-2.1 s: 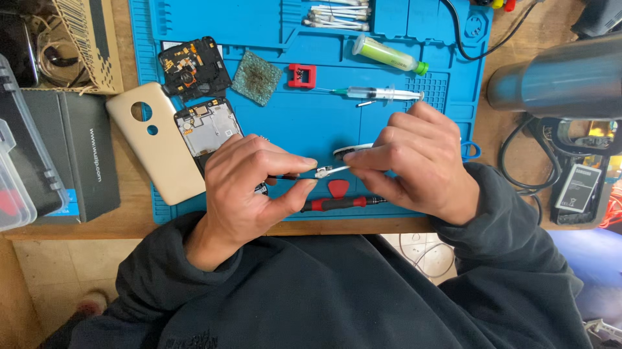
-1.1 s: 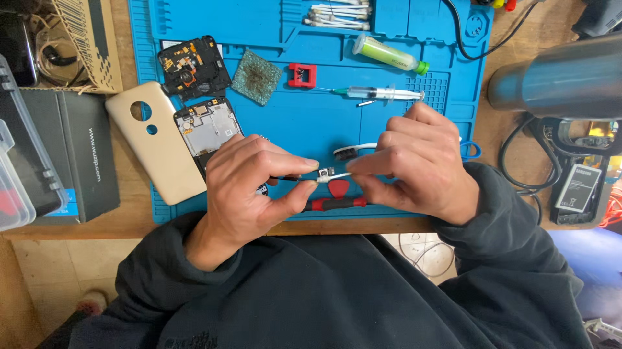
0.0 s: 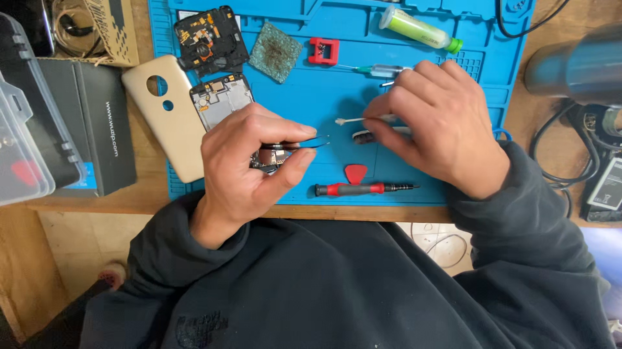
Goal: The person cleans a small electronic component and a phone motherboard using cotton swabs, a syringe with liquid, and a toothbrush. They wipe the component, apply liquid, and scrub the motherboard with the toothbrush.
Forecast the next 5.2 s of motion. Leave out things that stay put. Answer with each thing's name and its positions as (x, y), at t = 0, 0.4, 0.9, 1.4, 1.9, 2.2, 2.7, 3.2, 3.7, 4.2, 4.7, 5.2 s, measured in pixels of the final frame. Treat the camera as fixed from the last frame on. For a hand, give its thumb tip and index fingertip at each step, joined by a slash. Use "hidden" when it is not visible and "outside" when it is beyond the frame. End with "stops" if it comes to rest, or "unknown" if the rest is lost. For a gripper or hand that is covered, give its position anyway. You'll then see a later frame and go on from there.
white cotton swab: (364, 119) (356, 135) (362, 129) (357, 127) (358, 127) (357, 126) (359, 126) (359, 125) stops
black curved tweezers: (282, 146) (246, 166) hidden hidden hidden hidden hidden (159, 59) (158, 129) (151, 145) (246, 145) (277, 138)
phone motherboard: (274, 155) (274, 155) (274, 155) (274, 155) (274, 155) (274, 155) (274, 155) (274, 155) (274, 155) (263, 145) (347, 142) (343, 134)
left hand: (309, 150)/(307, 136) (268, 161)/(259, 157) (267, 172)/(255, 170) (267, 167)/(267, 156) (273, 155)/(257, 163) (272, 152)/(256, 156) (211, 57)/(204, 70) (178, 47)/(170, 31) (171, 122)/(171, 94) (175, 131)/(168, 103) (313, 213)/(281, 95) (341, 188)/(316, 105)
right hand: (364, 124)/(373, 111) (345, 146)/(352, 127) (353, 130)/(358, 108) (362, 131)/(361, 110) (354, 129)/(362, 116) (357, 133)/(360, 115) (356, 135)/(362, 119) (359, 136)/(360, 118) (294, 170)/(280, 115) (269, 172)/(246, 121) (392, 157)/(319, 123) (388, 134)/(327, 122)

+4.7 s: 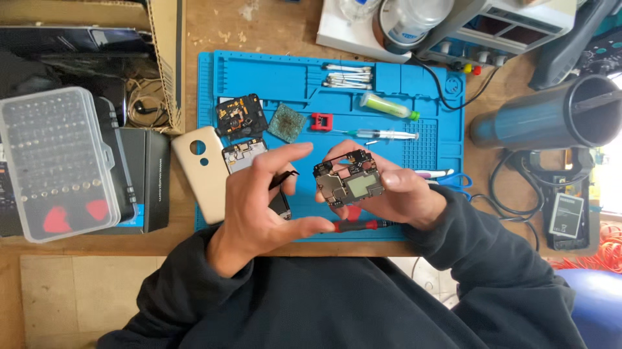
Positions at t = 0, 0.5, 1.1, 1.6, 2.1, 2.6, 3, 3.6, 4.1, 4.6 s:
black curved tweezers: (278, 180) (299, 176) (297, 182) (311, 190) stops
phone motherboard: (349, 178) (344, 174) (334, 191) (345, 203) (346, 199) (347, 200) (347, 200) (348, 200) (346, 197) (345, 196)
left hand: (328, 229)/(302, 146) (347, 213)/(326, 152) (351, 229)/(329, 156) (359, 234)/(344, 170) (360, 225)/(341, 169) (362, 228)/(344, 172) (363, 228)/(343, 170) (359, 233)/(343, 171) (357, 225)/(344, 168) (359, 227)/(342, 165)
right hand: (382, 180)/(327, 166) (377, 169)/(333, 166) (351, 186)/(344, 191) (348, 184)/(359, 171) (357, 193)/(360, 183) (361, 198)/(354, 187) (359, 191)/(355, 185) (354, 186)/(354, 180) (361, 195)/(349, 186) (354, 180)/(352, 178)

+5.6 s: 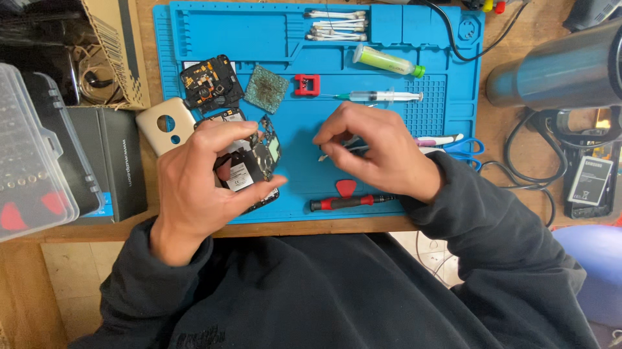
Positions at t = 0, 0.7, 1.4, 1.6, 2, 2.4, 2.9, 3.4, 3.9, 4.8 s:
white cotton swab: (342, 147) (342, 147) (342, 147) (342, 147) (342, 147) (340, 149) (342, 143) (323, 179) (314, 177) (310, 173)
black curved tweezers: (224, 160) hidden hidden hidden hidden hidden hidden (285, 189) (255, 202) (265, 180)
phone motherboard: (265, 147) (243, 153) (234, 154) (236, 156) (228, 156) (215, 143) (208, 143) stops
tiny black component with flex connector: hidden (286, 140) (300, 159) stops
left hand: (286, 182)/(245, 126) (256, 170)/(235, 131) (257, 175)/(212, 144) (260, 176)/(212, 144) (252, 174)/(206, 134) (222, 161)/(190, 121) (222, 154)/(202, 134) (316, 184)/(300, 181) (301, 190)/(293, 181) (317, 185)/(310, 159)
right hand: (325, 144)/(319, 141) (312, 156)/(311, 139) (292, 146)/(304, 140) (315, 174)/(306, 158) (357, 152)/(362, 133) (338, 149)/(347, 134) (345, 144)/(341, 138) (332, 180)/(329, 174) (327, 198)/(309, 173) (325, 180)/(324, 176)

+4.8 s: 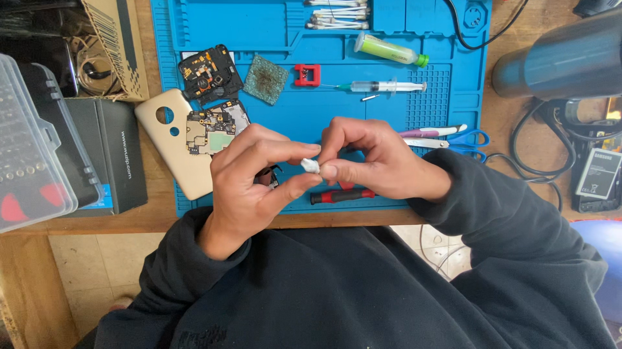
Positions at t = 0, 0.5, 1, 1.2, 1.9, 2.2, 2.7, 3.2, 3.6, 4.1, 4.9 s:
white cotton swab: (313, 166) (315, 164) (332, 164) (334, 162) (340, 176) (335, 179) (319, 171) (320, 171) (340, 154) (331, 146) (325, 149)
black curved tweezers: (266, 172) (261, 170) (257, 177) (256, 177) (267, 182) (267, 185) (250, 181) (260, 187) (276, 187) (284, 179) (286, 178)
left hand: (319, 177)/(312, 150) (309, 165)/(306, 158) (308, 170)/(303, 163) (302, 179)/(298, 168) (310, 174)/(311, 158) (309, 179)/(314, 170) (304, 172)/(293, 162) (314, 172)/(308, 163) (314, 160)/(313, 159) (297, 161)/(289, 160) (286, 154)/(290, 161)
right hand: (326, 171)/(326, 167) (324, 171)/(324, 163) (323, 171)/(334, 163) (322, 167)/(338, 160) (327, 181)/(341, 175) (339, 170)/(321, 158) (331, 174)/(325, 166) (327, 175)/(326, 169) (325, 168)/(322, 161) (315, 151)/(322, 145) (311, 145)/(315, 152)

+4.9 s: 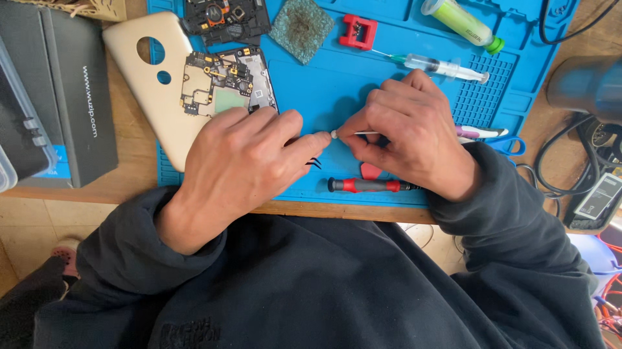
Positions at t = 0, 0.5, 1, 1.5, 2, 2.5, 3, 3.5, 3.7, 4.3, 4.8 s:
white cotton swab: (360, 133) (364, 129) (361, 131) (361, 129) (362, 126) (358, 129) (359, 129) (349, 132) (358, 131) (355, 132) (400, 108)
left hand: (312, 132)/(316, 141) (300, 127)/(313, 143) (304, 130)/(315, 139) (301, 129)/(310, 145) (306, 129)/(312, 140) (309, 127)/(307, 146) (300, 127)/(305, 148) (306, 126)/(302, 150) (309, 127)/(306, 147) (303, 127)/(303, 149) (311, 132)/(305, 146)
right hand: (343, 124)/(347, 134) (346, 121)/(350, 131) (344, 126)/(345, 133) (341, 127)/(346, 131) (341, 135)/(345, 127) (338, 136)/(343, 128) (340, 132)/(346, 126) (337, 131)/(342, 130) (340, 129)/(346, 128) (340, 126)/(344, 129) (380, 112)/(402, 111)

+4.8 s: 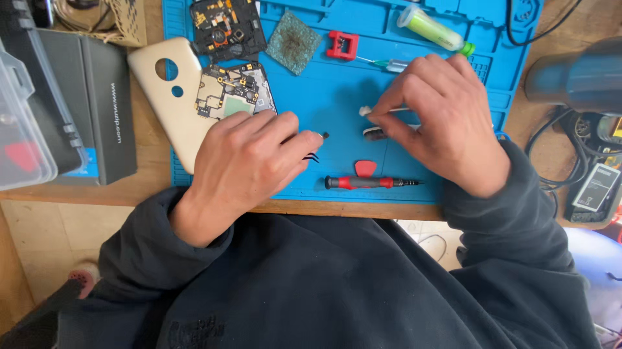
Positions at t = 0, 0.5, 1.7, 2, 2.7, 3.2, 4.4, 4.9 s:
white cotton swab: (387, 111) (403, 112) stops
black curved tweezers: (307, 157) (306, 149) (286, 170) (288, 164) (284, 155) stops
tiny black component with flex connector: (325, 135) (322, 135) (325, 147) stops
clear syringe with needle: (400, 67) (400, 67) (400, 67) (423, 72) (394, 174) (392, 170) stops
left hand: (308, 134)/(302, 145) (311, 146)/(313, 137) (325, 175)/(301, 145) (312, 137)/(306, 148) (294, 128)/(305, 129) (285, 133)/(302, 138) stops
right hand: (367, 112)/(386, 110) (419, 143)/(427, 126) (436, 128)/(458, 115) (425, 78)/(442, 63) (391, 180)/(409, 173) (388, 177)/(404, 169) stops

